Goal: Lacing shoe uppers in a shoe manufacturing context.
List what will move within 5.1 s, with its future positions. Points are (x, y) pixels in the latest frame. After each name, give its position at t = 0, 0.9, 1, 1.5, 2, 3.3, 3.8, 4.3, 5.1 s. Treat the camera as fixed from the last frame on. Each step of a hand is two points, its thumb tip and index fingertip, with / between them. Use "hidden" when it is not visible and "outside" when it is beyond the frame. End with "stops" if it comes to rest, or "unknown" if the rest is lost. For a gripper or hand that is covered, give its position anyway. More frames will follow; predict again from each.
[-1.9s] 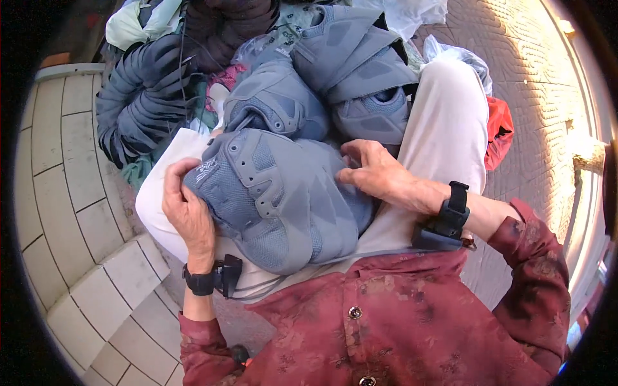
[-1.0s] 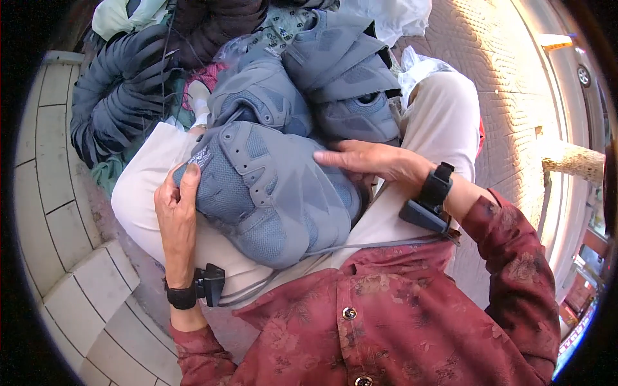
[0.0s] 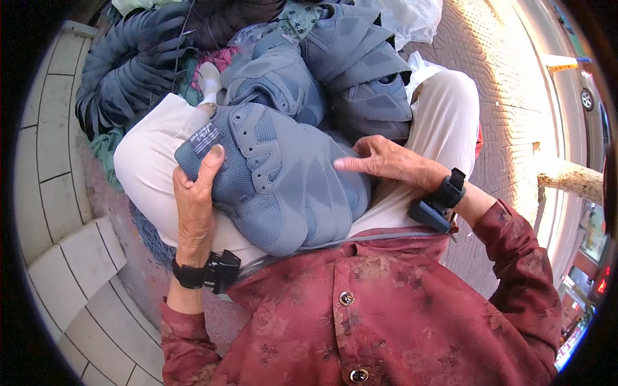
stack of grey-blue shoe uppers: (280, 178) (341, 138) (336, 143) (331, 132) (352, 132) (367, 120) (357, 133) (361, 141) (351, 152)
grey shoelace: (333, 242) (333, 242) (333, 242) (333, 242) (333, 242) (372, 218) (362, 229) (364, 230) hidden
left hand: (215, 154)/(211, 147) (311, 43)/(312, 37) (293, 52)/(299, 45) (322, 55)/(323, 53) (332, 63)/(334, 63) (301, 98)/(316, 38) (296, 122)/(312, 55) (298, 140)/(311, 78) (310, 149)/(316, 121)
right hand: (338, 162)/(361, 161) (374, 175)/(370, 161) (372, 172)/(370, 161) (361, 165)/(357, 158) (395, 214)/(393, 190) (369, 87)/(362, 27) (340, 112)/(318, 73) (356, 117)/(335, 81) (327, 128)/(310, 98)

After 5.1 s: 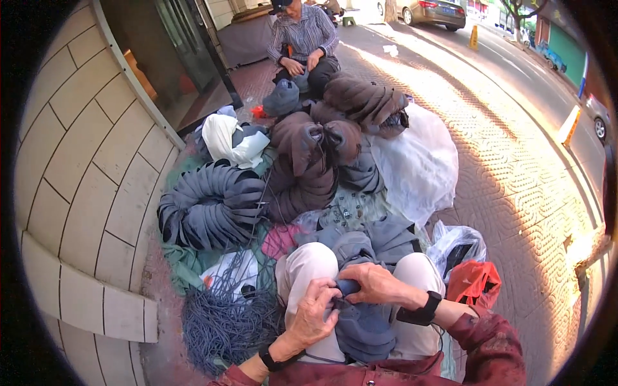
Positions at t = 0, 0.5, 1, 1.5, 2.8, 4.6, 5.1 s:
grey shoelace: hidden hidden hidden (367, 360) (371, 365) (356, 351) (351, 351)
left hand: (335, 311)/(339, 295) (341, 315)/(332, 295) (350, 297)/(354, 283) (333, 289)/(344, 274) (337, 345)/(335, 326) (353, 273)/(355, 257) (363, 292)/(369, 279)
right hand: (349, 298)/(340, 279) (349, 294)/(341, 281) (359, 294)/(348, 271) (402, 260)/(405, 267) (336, 310)/(335, 293) (397, 278)/(389, 272) (393, 293)/(391, 288)

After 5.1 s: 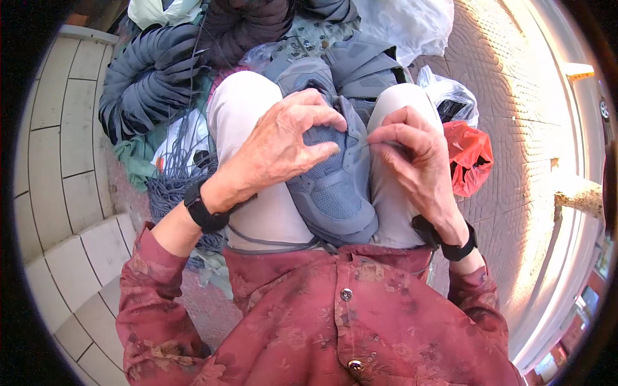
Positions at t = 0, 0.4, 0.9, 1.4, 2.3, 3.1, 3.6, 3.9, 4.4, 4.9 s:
stack of grey-blue shoe uppers: (331, 169) (335, 174) (336, 176) (329, 172) (330, 172) (331, 171) (332, 170) (331, 171) (332, 174) (318, 162)
left hand: (331, 146)/(339, 126) (329, 157)/(339, 134) (320, 154)/(331, 135) (310, 185)/(317, 168) (314, 181)/(319, 168) (315, 181)/(320, 167) unknown
right hand: (378, 152)/(375, 143) (368, 171)/(367, 162) (369, 171)/(369, 167) (356, 172)/(353, 165) (352, 172)/(350, 166) (354, 174)/(354, 168) (355, 172)/(356, 168) (354, 169)/(351, 162) (346, 176)/(346, 168) (344, 187)/(335, 171)

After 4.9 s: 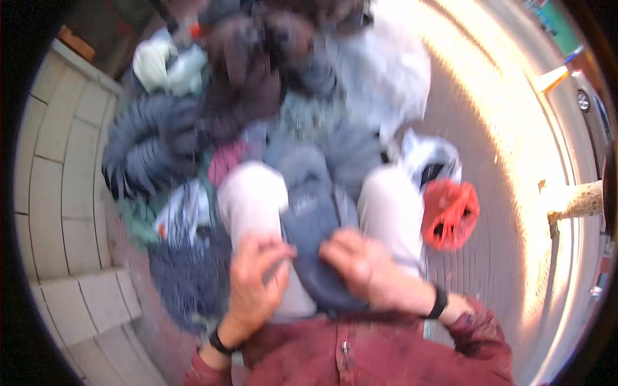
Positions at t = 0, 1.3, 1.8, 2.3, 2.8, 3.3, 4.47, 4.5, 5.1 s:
stack of grey-blue shoe uppers: (319, 249) (331, 256) stops
grey shoelace: hidden (303, 253) (243, 258) (249, 262) (256, 258) (263, 282) (398, 242) (402, 237) (415, 230)
left hand: (282, 268)/(288, 253) (307, 254)/(318, 259) (102, 255)/(109, 254) (91, 306)/(93, 299) (94, 283)/(99, 277) (179, 235)/(189, 224) (382, 160)/(388, 165) (392, 156)/(397, 161) (385, 121)/(398, 130)
right hand: (342, 268)/(333, 256) (332, 254)/(336, 244) (352, 274)/(341, 265) (342, 266)/(341, 256) (379, 238)/(373, 236) (351, 267)/(340, 262) (558, 89)/(550, 75) (557, 90)/(550, 75) (418, 167)/(405, 152)

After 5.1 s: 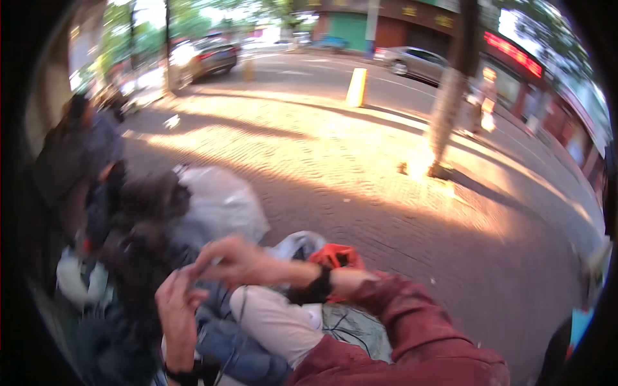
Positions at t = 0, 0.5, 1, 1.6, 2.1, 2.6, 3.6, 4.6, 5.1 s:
grey shoelace: (239, 304) (226, 303) (228, 313) (232, 323) (235, 325) (239, 327) (195, 371) (166, 343) (163, 372)
left hand: (183, 269)/(196, 267) (219, 307)/(226, 310) (223, 310)/(234, 316) (235, 325)/(241, 336) (232, 331)/(242, 344) (232, 344)/(240, 345) unknown
right hand: (207, 277)/(203, 275) (227, 288)/(225, 289) (232, 303)/(232, 305) (235, 320)/(233, 320) (239, 314)/(237, 317) (244, 298)/(242, 301) (248, 346)/(240, 343) (254, 334)/(239, 326) (249, 345)/(235, 341)

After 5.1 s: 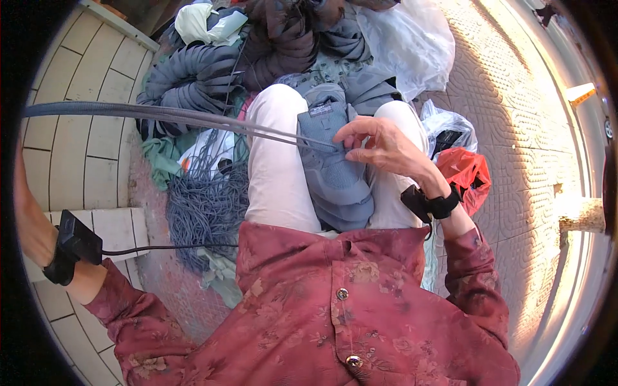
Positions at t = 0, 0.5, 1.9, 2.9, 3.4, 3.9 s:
grey shoelace: (222, 123) (190, 127) (362, 155) (329, 155) (313, 158) (333, 152)
right hand: (351, 159)/(341, 143) (328, 161)/(331, 147) (506, 157)/(506, 150) (464, 152)/(458, 148) (351, 151)/(348, 151) (375, 148)/(372, 145)

